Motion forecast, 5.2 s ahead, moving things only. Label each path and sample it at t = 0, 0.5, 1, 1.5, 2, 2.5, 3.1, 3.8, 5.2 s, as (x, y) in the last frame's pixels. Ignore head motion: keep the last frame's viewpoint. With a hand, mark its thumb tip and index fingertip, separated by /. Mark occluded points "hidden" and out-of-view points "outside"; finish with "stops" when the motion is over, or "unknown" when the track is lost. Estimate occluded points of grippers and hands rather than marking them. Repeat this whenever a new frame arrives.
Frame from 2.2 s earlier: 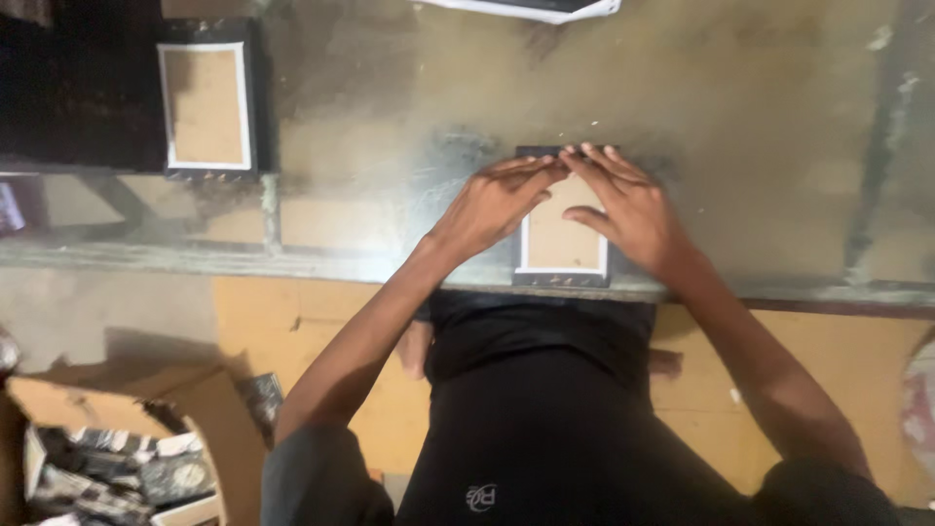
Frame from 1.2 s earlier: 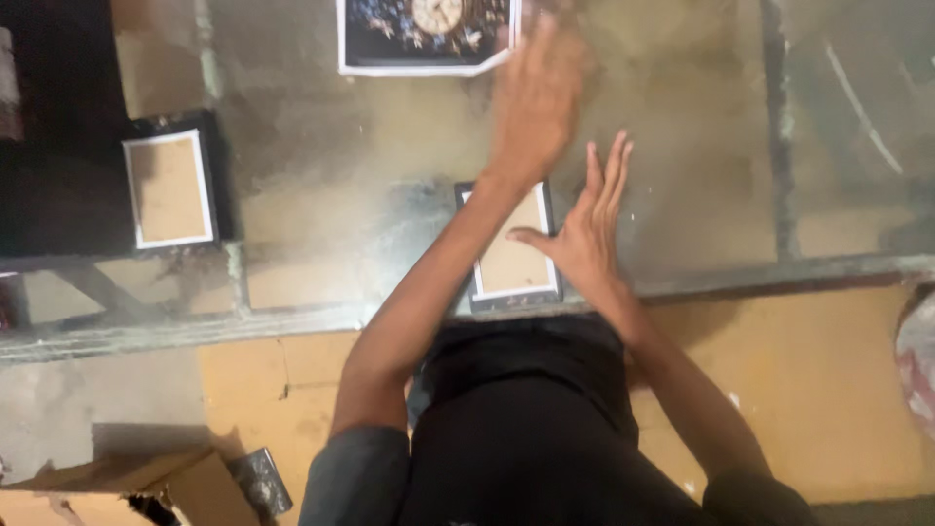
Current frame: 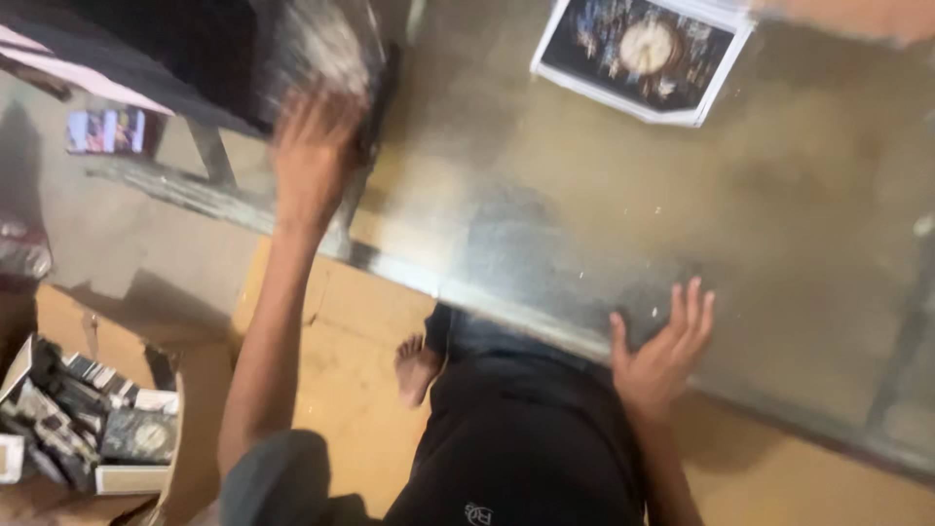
clock-print cover board: (324, 61) (338, 109) stops
clock-print cover board: (641, 50) (641, 50) (641, 50) (641, 50) (641, 50) (668, 33) (668, 14) (689, 265) (634, 252)
left hand: (357, 137)/(362, 95) (630, 101)/(631, 68) (693, 86)/(691, 85) (686, 123)/(687, 82) (679, 100)/(679, 97) (673, 80)/(670, 76) outside/(647, 12) (548, 142)/(583, 138) (601, 207)/(616, 189)
right hand: (616, 316)/(680, 287) (630, 312)/(677, 283) (637, 309)/(666, 286) (643, 309)/(662, 290) (640, 308)/(655, 291) (641, 310)/(655, 293) (637, 309)/(652, 294) (678, 319)/(667, 252) (680, 222)/(673, 200)

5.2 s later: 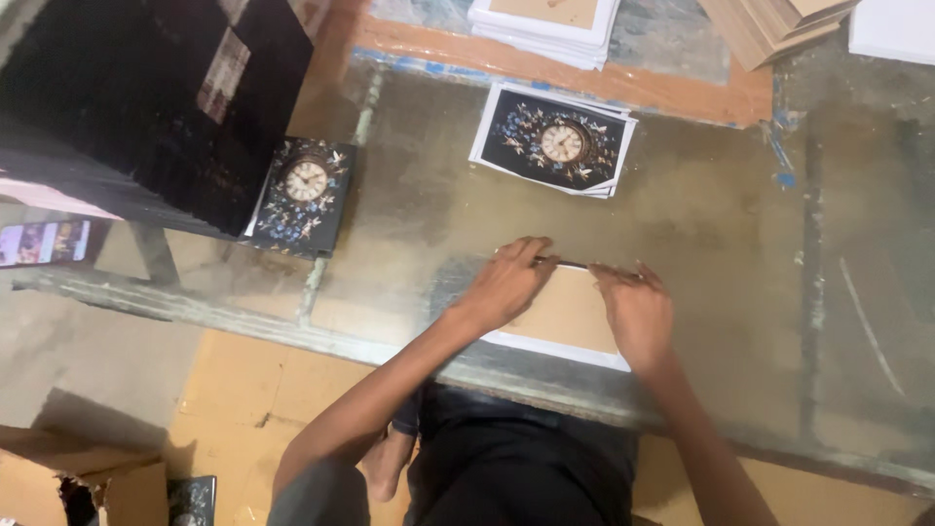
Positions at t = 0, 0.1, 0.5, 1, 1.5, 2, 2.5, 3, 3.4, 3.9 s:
clock-print cover board: (562, 308) (563, 309) (564, 302) (575, 304) (568, 315) (571, 313) (578, 310) (559, 359) (563, 345) (583, 324)
left hand: (539, 277)/(549, 263) (539, 281)/(549, 263) (542, 293)/(556, 278) (548, 293)/(562, 274) (625, 348)/(607, 274) (543, 304)/(519, 252) (550, 298)/(519, 305) (542, 327)/(591, 260) (531, 308)/(565, 297) (541, 302)/(564, 279)
right hand: (603, 288)/(596, 271) (601, 286)/(591, 270) (574, 292)/(578, 269) (585, 311)/(606, 271) (595, 332)/(638, 282) (581, 334)/(659, 301) (575, 341)/(678, 313) (604, 368)/(609, 336) (610, 336)/(611, 316) (619, 308)/(607, 285)

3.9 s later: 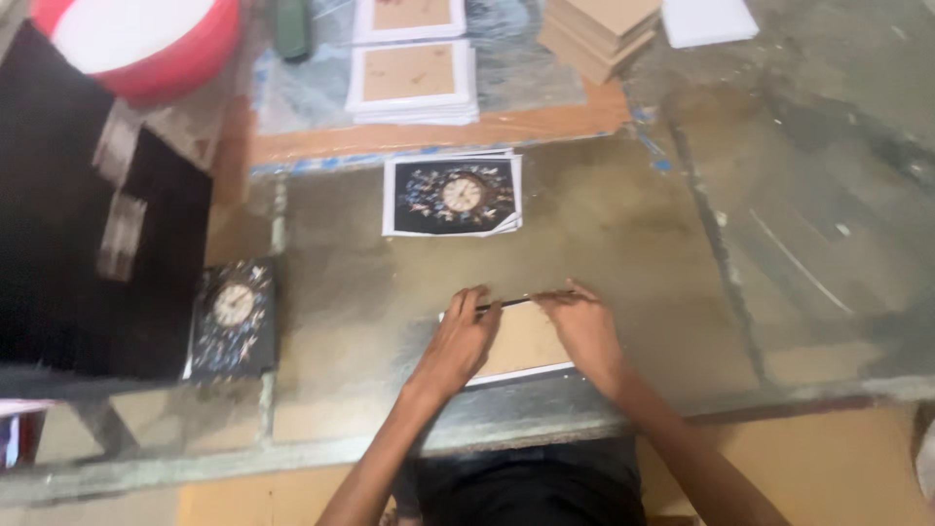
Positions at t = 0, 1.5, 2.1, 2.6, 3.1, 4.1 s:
clock-print cover board: (522, 339) (503, 324) (510, 323) (502, 321) (502, 330) (532, 344)
left hand: (482, 332)/(495, 304) (490, 325)/(503, 287) (495, 329)/(500, 294) (523, 349)/(485, 292) (486, 315)/(467, 283) (496, 286)/(502, 276)
right hand: (553, 313)/(537, 296) (517, 336)/(515, 280) (510, 343)/(519, 290) (523, 341)/(558, 278) (494, 373)/(532, 309) (569, 269)/(545, 271)

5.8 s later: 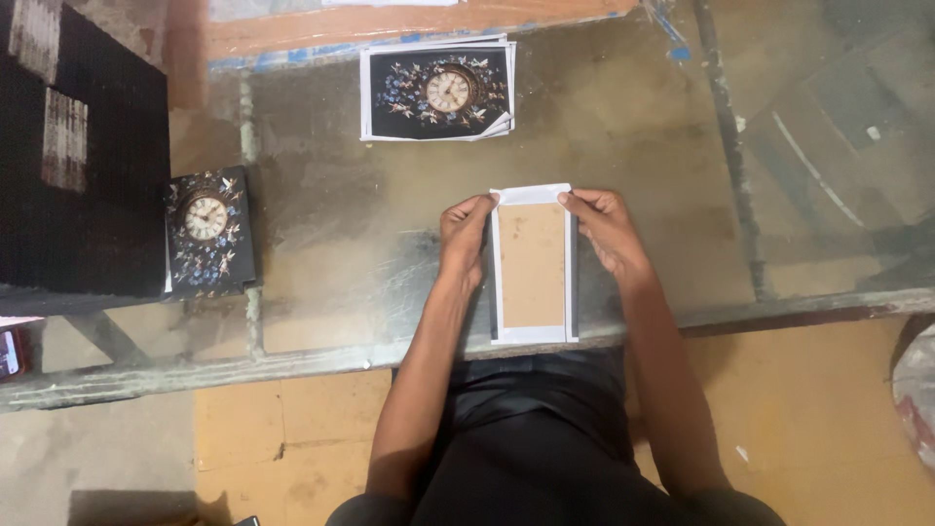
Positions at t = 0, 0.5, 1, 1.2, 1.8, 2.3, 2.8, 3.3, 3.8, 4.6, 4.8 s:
clock-print cover board: (532, 264) (535, 266) (536, 266) (535, 267) (535, 277) (535, 273) (534, 270) (534, 272) (535, 279) (538, 293) (539, 289)
left hand: (493, 199)/(503, 207) (497, 198)/(503, 203) (505, 203)/(500, 202) (507, 207)/(504, 200) (485, 219)/(495, 209) (512, 248)/(517, 222) (512, 250)/(516, 233) (490, 91)/(485, 79) (562, 137)/(553, 101) (565, 214)/(547, 202) (560, 222)/(541, 221)
right hand: (564, 197)/(554, 200) (565, 198)/(554, 202) (565, 197)/(554, 202) (565, 198)/(556, 203) (557, 225)/(555, 209) (538, 264)/(538, 201) (534, 262)/(530, 220) (535, 260)/(534, 223) (530, 268)/(577, 207) (518, 322)/(568, 238) (519, 320)/(576, 237)

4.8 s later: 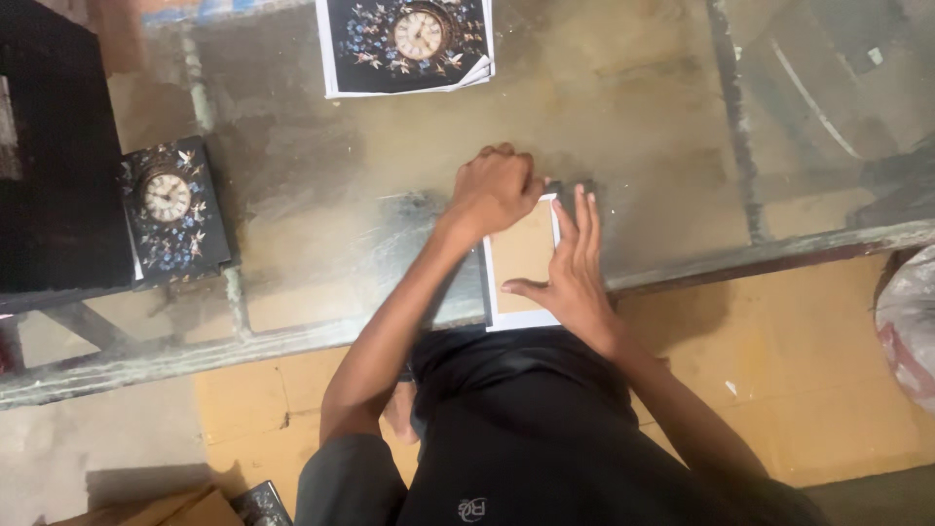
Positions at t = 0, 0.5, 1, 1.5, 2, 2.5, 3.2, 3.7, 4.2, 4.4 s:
clock-print cover board: (522, 256) (533, 198) (513, 253) (501, 236) (503, 236) (495, 239) (495, 247) (495, 252) (493, 253) (487, 251)
left hand: (542, 182)/(522, 181) (490, 161)/(487, 162) (477, 222)/(487, 208) (447, 179)/(475, 194) (469, 187)/(479, 184) (467, 200)/(458, 163) (484, 225)/(489, 203) (495, 148)/(507, 108) (526, 125)/(536, 90) (533, 143)/(528, 106)
right hand: (502, 289)/(559, 200) (533, 255)/(629, 200) (521, 237)/(519, 203) (544, 166)/(526, 176) (542, 174)/(539, 173) (524, 192)/(521, 185) (504, 246)/(492, 200) (498, 237)/(504, 213) (490, 233)/(554, 155) (490, 245)/(557, 162)

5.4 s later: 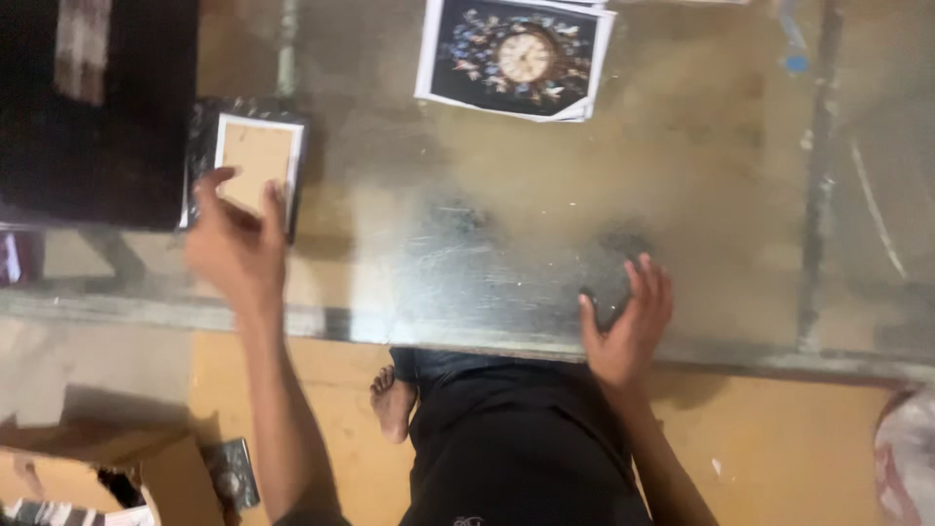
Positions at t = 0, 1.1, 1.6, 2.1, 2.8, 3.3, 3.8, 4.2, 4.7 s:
clock-print cover board: (254, 172) (250, 194) stops
clock-print cover board: (513, 56) outside (584, 273) (562, 322) (570, 256) (641, 222) (576, 270) (534, 324) (525, 369)
left hand: (275, 187)/(242, 172) (492, 35)/(487, 39) (466, 180)/(483, 190) (511, 318)/(554, 289) (528, 241)/(547, 220) (533, 220)/(547, 178) (597, 227)/(574, 232) (542, 270)/(561, 236) (438, 258)/(483, 254)
right hand: (586, 300)/(634, 265) (600, 299)/(625, 274) (618, 321)/(619, 287) (601, 316)/(597, 275) (585, 244)/(579, 220) (624, 270)/(680, 229) (613, 287)/(720, 247) (645, 313)/(621, 288) (640, 335)/(580, 327)

